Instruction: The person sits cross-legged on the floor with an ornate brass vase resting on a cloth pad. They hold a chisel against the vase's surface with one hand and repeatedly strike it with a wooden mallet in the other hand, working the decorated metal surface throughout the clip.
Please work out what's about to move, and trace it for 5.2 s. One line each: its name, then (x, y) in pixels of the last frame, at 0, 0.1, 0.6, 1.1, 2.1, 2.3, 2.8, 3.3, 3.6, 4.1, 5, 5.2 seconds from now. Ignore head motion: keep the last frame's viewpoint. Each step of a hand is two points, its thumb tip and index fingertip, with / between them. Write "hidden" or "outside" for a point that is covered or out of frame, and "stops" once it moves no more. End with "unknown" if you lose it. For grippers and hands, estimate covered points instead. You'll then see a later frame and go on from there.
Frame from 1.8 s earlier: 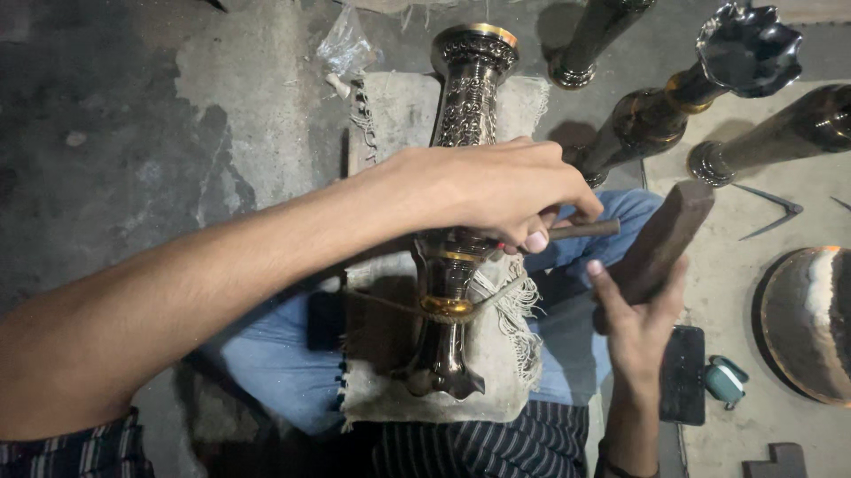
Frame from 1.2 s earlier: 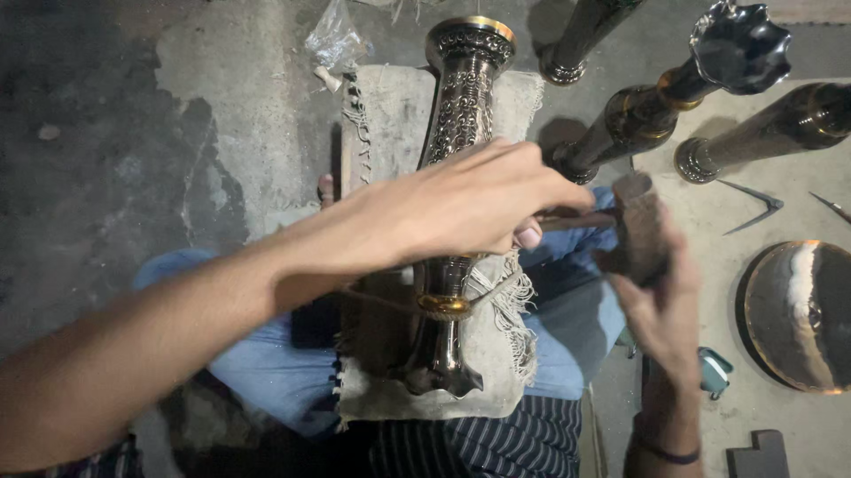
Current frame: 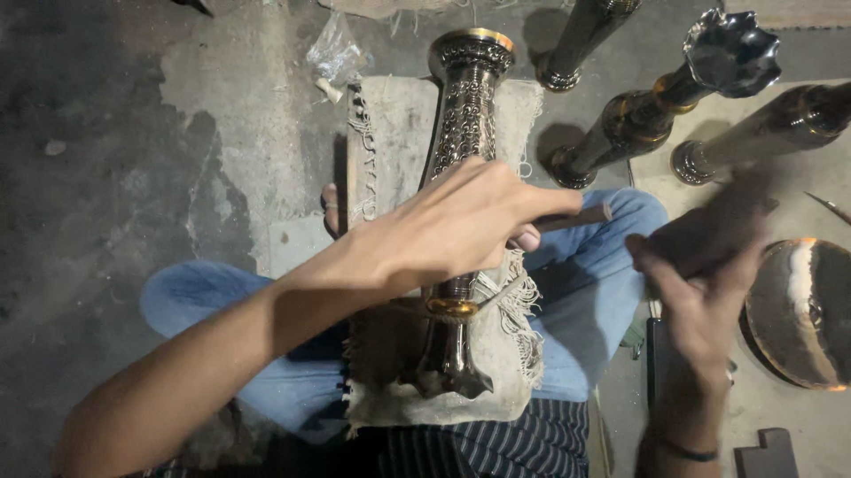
metal chisel: (555, 222) (557, 224) (557, 249) (550, 189) (556, 222) (551, 210) (528, 211) (557, 219) (567, 234) (571, 231) (568, 226) (557, 219)
wooden block mallet: (707, 230) (662, 245) (651, 275) (647, 273) (667, 236) (667, 209) (726, 184) (729, 212) (663, 243) (659, 250) (672, 222) (671, 207)
left hand: (507, 226)/(594, 191) (499, 229)/(577, 207) (528, 249)/(606, 235) (535, 225)/(575, 177) (516, 219)/(598, 197) (492, 221)/(564, 179) (501, 230)/(527, 202) (514, 216)/(579, 196) (523, 241)/(601, 220) (543, 237)/(612, 213) (524, 230)/(553, 223) (510, 222)/(533, 220)
right hand: (641, 265)/(693, 219) (629, 258)/(681, 229) (583, 283)/(638, 250) (584, 282)/(597, 278) (630, 254)/(694, 203) (650, 258)/(695, 186) (663, 229)/(721, 99) (684, 253)/(740, 196) (649, 259)/(702, 242) (601, 278)/(643, 256) (669, 264)/(700, 218) (694, 254)/(723, 187)

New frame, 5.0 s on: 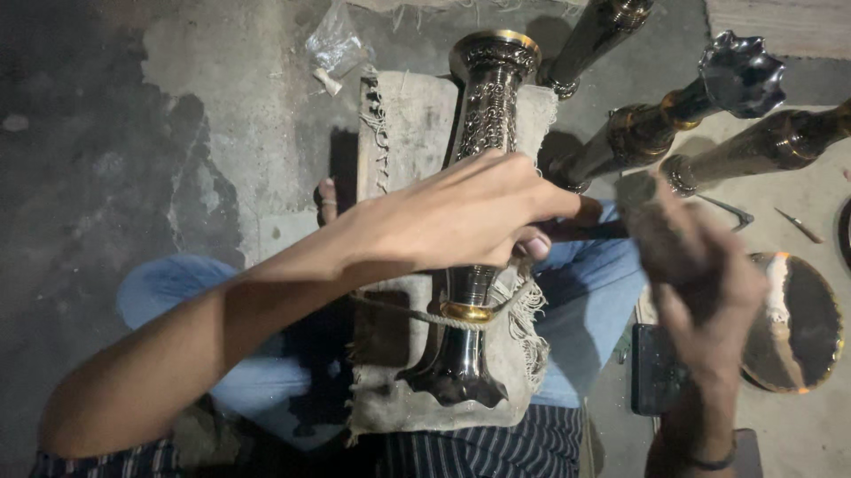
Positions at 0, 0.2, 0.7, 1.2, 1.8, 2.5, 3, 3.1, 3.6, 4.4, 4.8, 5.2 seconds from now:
metal chisel: (569, 232) (558, 225) (530, 212) (528, 215) (562, 239) (571, 244) (564, 231) (555, 224) (516, 203) (522, 213) (540, 227) (536, 208)
wooden block mallet: (662, 232) (664, 218) (653, 179) (763, 126) (722, 244) (759, 264) (747, 225) (709, 206) (632, 141) (717, 142) (664, 226) (667, 222)
left hand: (526, 235)/(553, 229) (512, 226)/(534, 225) (498, 224)/(539, 187) (502, 220)/(527, 203) (530, 241)/(589, 220) (532, 243)/(599, 225) (534, 247)/(580, 217) (521, 233)/(566, 217) (494, 218)/(517, 197) (505, 213)/(531, 195) (512, 228)/(552, 224) (514, 219)/(547, 190)
right hand: (657, 273)/(690, 229) (683, 264)/(715, 202) (676, 213)/(688, 123) (681, 219)/(760, 99) (675, 273)/(732, 219) (701, 268)/(793, 228) (666, 239)/(756, 174) (669, 235)/(738, 155) (669, 193)/(668, 96) (684, 220)/(663, 122) (663, 248)/(710, 149) (640, 255)/(689, 199)

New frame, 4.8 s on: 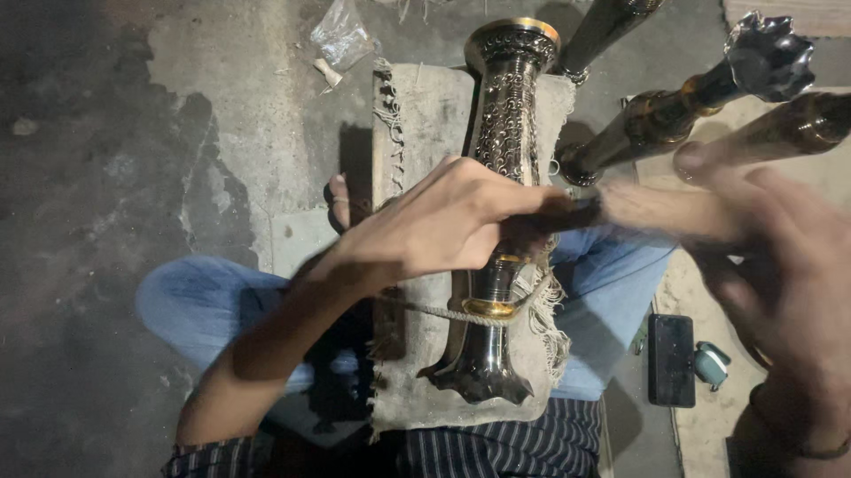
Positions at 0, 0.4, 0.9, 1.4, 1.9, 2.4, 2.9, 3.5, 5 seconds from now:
metal chisel: (556, 219) (553, 201) (552, 207) (535, 229) (490, 204) (455, 219) (447, 215) (436, 230) (552, 195)
wooden block mallet: (685, 215) (685, 211) (799, 166) (678, 193) (630, 83) (500, 157) (447, 72) (386, 162) (632, 191)
left hand: (527, 220)/(569, 216) (530, 212)/(563, 182) (530, 226)/(564, 206) (500, 242)/(525, 243) (472, 220)/(485, 206) (457, 224)/(471, 231) (465, 228)/(468, 228) (461, 241)/(454, 235) (535, 224)/(546, 190)
right hand: (683, 238)/(734, 136) (657, 245)/(708, 187) (722, 192)/(776, 142) (663, 200)/(660, 146) (652, 159)/(607, 107) (593, 142)/(558, 99) (561, 92)/(507, 5) (475, 62)/(341, 49) (579, 217)/(592, 197)

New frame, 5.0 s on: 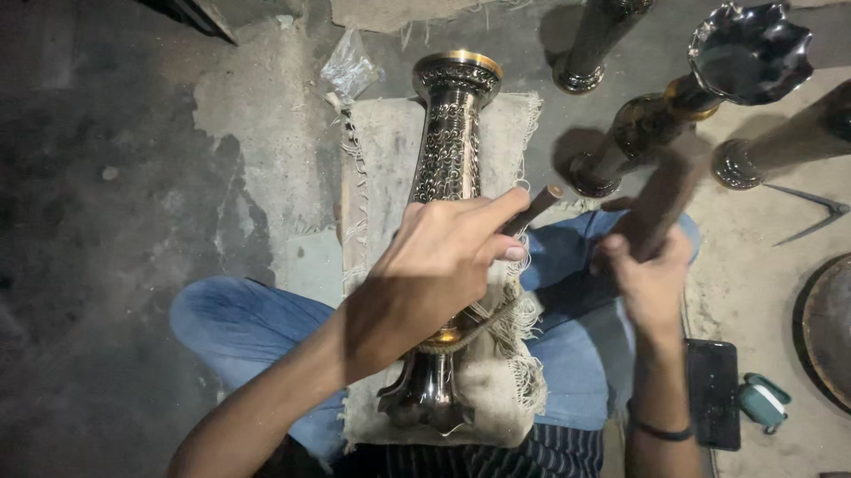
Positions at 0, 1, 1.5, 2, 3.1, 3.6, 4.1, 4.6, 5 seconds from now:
metal chisel: (527, 215) (535, 211) (551, 216) (545, 206) (520, 199) (526, 194) (548, 196) (559, 210) (546, 197)
wooden block mallet: (658, 199) (677, 145) (623, 185) (708, 120) (776, 116) (713, 91) (706, 132) (656, 186) (661, 165)
left hand: (507, 245)/(523, 209) (506, 231)/(526, 211) (517, 235)/(554, 211) (480, 228)/(540, 189) (494, 222)/(513, 197) (501, 226)/(519, 190) (500, 230)/(544, 192) (529, 230)/(571, 180) (486, 223)/(545, 169)
right hand: (596, 230)/(614, 206) (635, 198)/(663, 127) (613, 224)/(638, 188) (645, 201)/(661, 140) (699, 183)/(724, 126) (677, 187)/(667, 111) (647, 194)/(672, 136) (632, 218)/(658, 176) (670, 202)/(674, 125)

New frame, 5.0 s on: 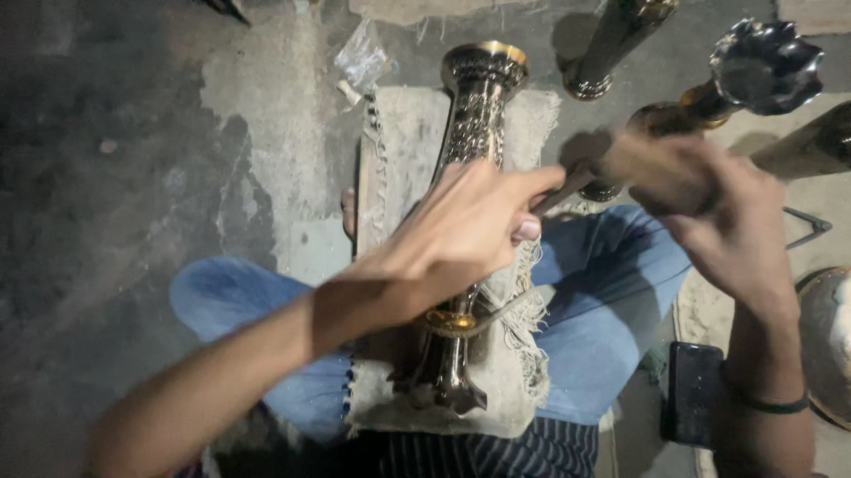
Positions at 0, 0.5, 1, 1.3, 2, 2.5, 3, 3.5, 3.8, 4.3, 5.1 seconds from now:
metal chisel: (556, 195) (541, 201) (532, 212) (520, 186) (522, 185) (507, 145) (561, 199) (550, 183) (537, 186) (520, 201) (460, 172)
wooden block mallet: (665, 173) (795, 84) (651, 178) (685, 137) (609, 130) (670, 177) (687, 183) (703, 113) (777, 62) (673, 101) (670, 244)
left hand: (496, 218)/(555, 169) (504, 223)/(532, 191) (514, 231)/(535, 200) (510, 215)/(510, 183) (516, 212)/(519, 173) (509, 192)/(516, 153) (535, 232)/(569, 172) (505, 210)/(558, 156) (510, 214)/(538, 170) (499, 224)/(510, 202) (479, 208)/(469, 185)
right hand: (672, 208)/(680, 135) (692, 165)/(728, 87) (686, 214)/(679, 131) (690, 188)/(699, 114) (679, 158)/(651, 75) (619, 224)/(645, 189) (649, 220)/(681, 175) (658, 182)/(672, 129) (702, 152)/(755, 47) (654, 161)/(663, 70) (612, 245)/(637, 240)

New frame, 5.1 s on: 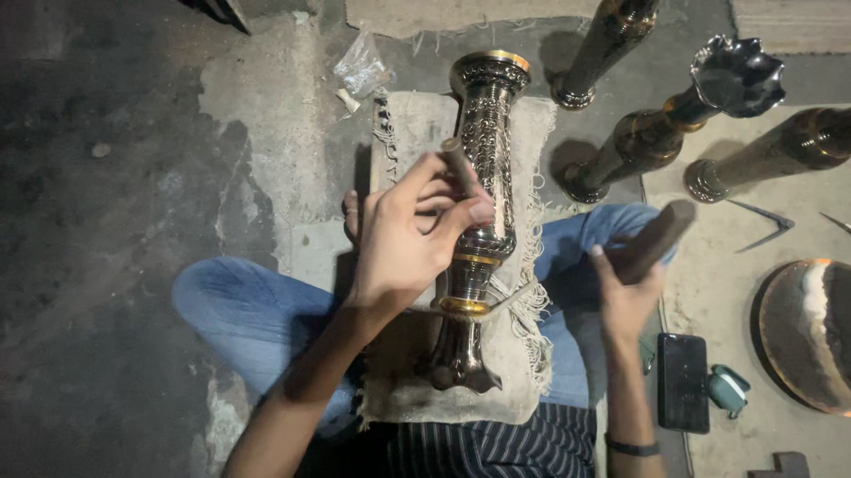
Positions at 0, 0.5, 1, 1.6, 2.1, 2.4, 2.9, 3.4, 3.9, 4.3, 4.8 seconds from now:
metal chisel: (464, 173) (499, 176) (506, 169) (528, 169) (533, 173) (525, 176) (497, 183) (462, 174) (473, 177) (505, 171) (528, 178)
wooden block mallet: (652, 244) (662, 144) (561, 115) (628, 109) (621, 116) (639, 99) (564, 134) (553, 106) (511, 112) (568, 67) (598, 142)
left hand: (482, 207)/(472, 185) (502, 206)/(494, 173) (499, 198)/(506, 156) (509, 196)/(531, 156) (515, 199)/(537, 155) (501, 202)/(517, 175) (481, 207)/(487, 173) (478, 200)/(468, 186) (484, 202)/(480, 181) (491, 190)/(513, 151) (506, 198)/(534, 177)
right hand: (598, 247)/(621, 241) (602, 196)/(639, 155) (624, 157)/(593, 76) (670, 158)/(668, 94) (618, 181)/(623, 128) (628, 159)/(639, 79) (645, 173)/(602, 96) (614, 149)/(592, 63) (598, 136)/(571, 69) (594, 136)/(597, 37) (619, 191)/(616, 121)

